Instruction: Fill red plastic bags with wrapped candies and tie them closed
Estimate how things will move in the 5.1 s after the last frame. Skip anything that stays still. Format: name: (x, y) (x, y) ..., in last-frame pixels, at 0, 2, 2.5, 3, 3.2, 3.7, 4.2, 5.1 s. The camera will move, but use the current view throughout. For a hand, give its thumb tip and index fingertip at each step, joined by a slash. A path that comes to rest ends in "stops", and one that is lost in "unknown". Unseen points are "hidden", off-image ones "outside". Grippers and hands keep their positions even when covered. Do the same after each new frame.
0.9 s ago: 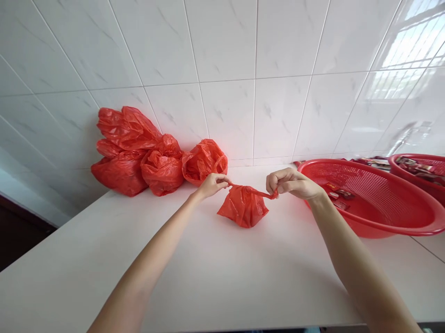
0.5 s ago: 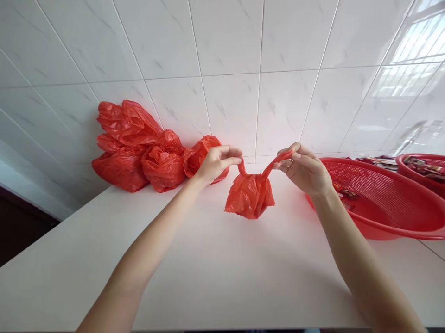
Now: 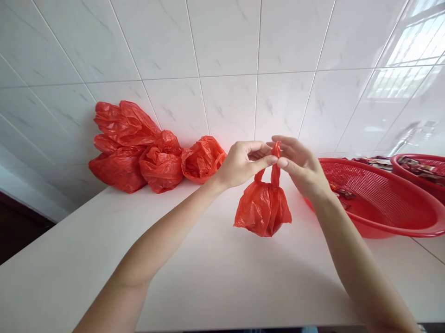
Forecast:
filled red plastic bag: (263, 207) hidden (56, 226) stops
thin red plastic bag: hidden hidden hidden hidden (208, 139) (198, 115) (224, 130) (273, 192)
right hand: (274, 161)/(270, 147) (269, 201)/(268, 201) (267, 213)/(266, 213) (269, 215)/(268, 216) (269, 215)/(268, 216) (269, 215)/(268, 215) (270, 203)/(274, 183) (293, 184)/(291, 192)

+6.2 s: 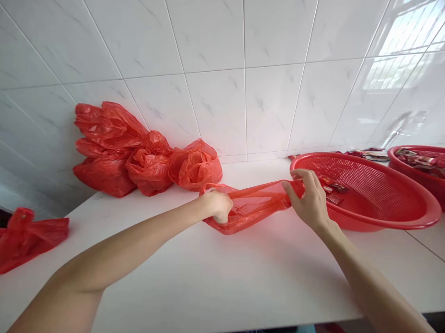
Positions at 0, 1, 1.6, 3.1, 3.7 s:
thin red plastic bag: (250, 206) (257, 213) (249, 206) (259, 211) (257, 213)
left hand: (220, 219)/(223, 216) (245, 222)/(255, 215) unknown
right hand: (288, 181)/(291, 176) (275, 226)/(279, 217) (268, 212)/(266, 225) (277, 219)/(283, 216) (282, 213)/(278, 211)

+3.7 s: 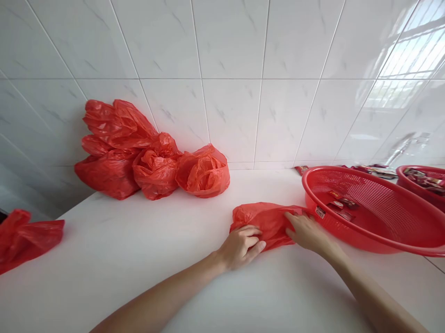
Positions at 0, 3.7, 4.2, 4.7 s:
thin red plastic bag: (268, 225) (272, 216) stops
handful of wrapped candies: (342, 204) (360, 190) (315, 202) (298, 207)
right hand: (292, 226)/(288, 223) (348, 183)/(353, 185) (308, 192)/(304, 190) (291, 196)/(291, 195)

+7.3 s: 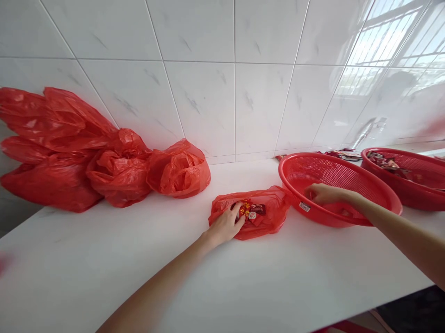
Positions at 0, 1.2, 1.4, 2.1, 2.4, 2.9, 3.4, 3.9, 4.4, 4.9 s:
red candy packet with gold lettering: (244, 210) (247, 205) (249, 204) (249, 201) (249, 201) (249, 202) (252, 200) (254, 207) stops
left hand: (245, 216)/(246, 205) (242, 205)/(240, 196) (242, 203)/(241, 197) (241, 195)/(242, 198) (242, 195)/(238, 192) (240, 197)/(241, 194) (251, 209)/(248, 190) (249, 223)/(254, 191) (246, 228)/(245, 187) (245, 206)/(245, 190)

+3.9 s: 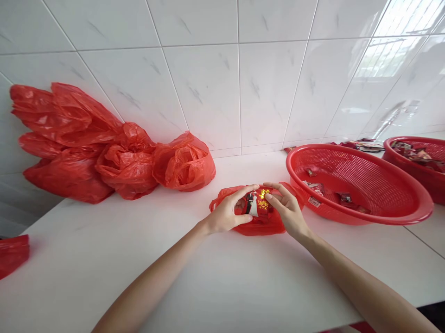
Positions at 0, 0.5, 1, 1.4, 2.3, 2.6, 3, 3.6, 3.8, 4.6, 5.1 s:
thin red plastic bag: (256, 218) (256, 218) (256, 218) (256, 218) (258, 210) (251, 200) (257, 201) (259, 199) (258, 200) (255, 196) (255, 196)
red candy packet with gold lettering: (258, 203) (257, 206) (257, 202) (257, 204) (244, 200) (244, 200) (244, 200) (244, 200) (244, 200) hidden hidden
red candy with round white label: hidden hidden hidden hidden (256, 209) (256, 209) (256, 209) (258, 207) (258, 207) (264, 203) (265, 203)
left hand: (253, 218)/(260, 185) (250, 223)/(250, 181) (250, 200)/(250, 184) (249, 200)/(251, 189) (224, 204)/(235, 184) (222, 192)/(231, 164) (229, 195)/(240, 171) (232, 196)/(242, 174) (232, 197)/(243, 172) (259, 211)/(266, 189) (259, 210)/(262, 196)
right hand: (266, 193)/(263, 186) (262, 196)/(259, 193) (263, 195)/(260, 191) (263, 197)/(260, 194) (267, 219)/(256, 199) (267, 207)/(261, 196) (263, 210)/(255, 199) (260, 211)/(252, 203) (260, 211)/(253, 202) (267, 205)/(268, 189) (266, 209)/(271, 188)

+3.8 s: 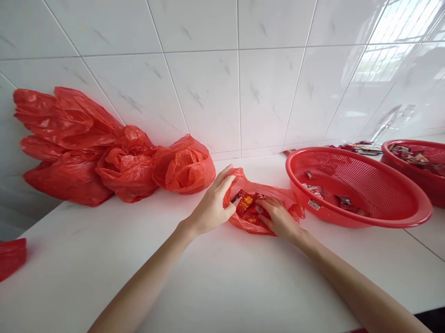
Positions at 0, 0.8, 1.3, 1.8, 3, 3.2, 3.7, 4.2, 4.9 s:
red candy with round white label: (259, 209) (265, 205) (265, 205) (266, 207) (267, 206) (268, 208) (269, 208) (265, 203) (264, 205)
left hand: (233, 199)/(243, 175) (259, 213)/(267, 191) (260, 213)/(262, 198) (260, 216)/(263, 199) (258, 214)/(261, 197) (259, 215)/(261, 197) (260, 215)/(261, 201) (259, 208)/(258, 200) (261, 213)/(264, 208)
right hand: (261, 214)/(253, 205) (267, 208)/(268, 192) (267, 211)/(271, 191) (268, 213)/(273, 194) (268, 212)/(267, 200) (269, 212)/(269, 202) (270, 212)/(270, 204) (270, 209)/(271, 204) (269, 210)/(270, 210)

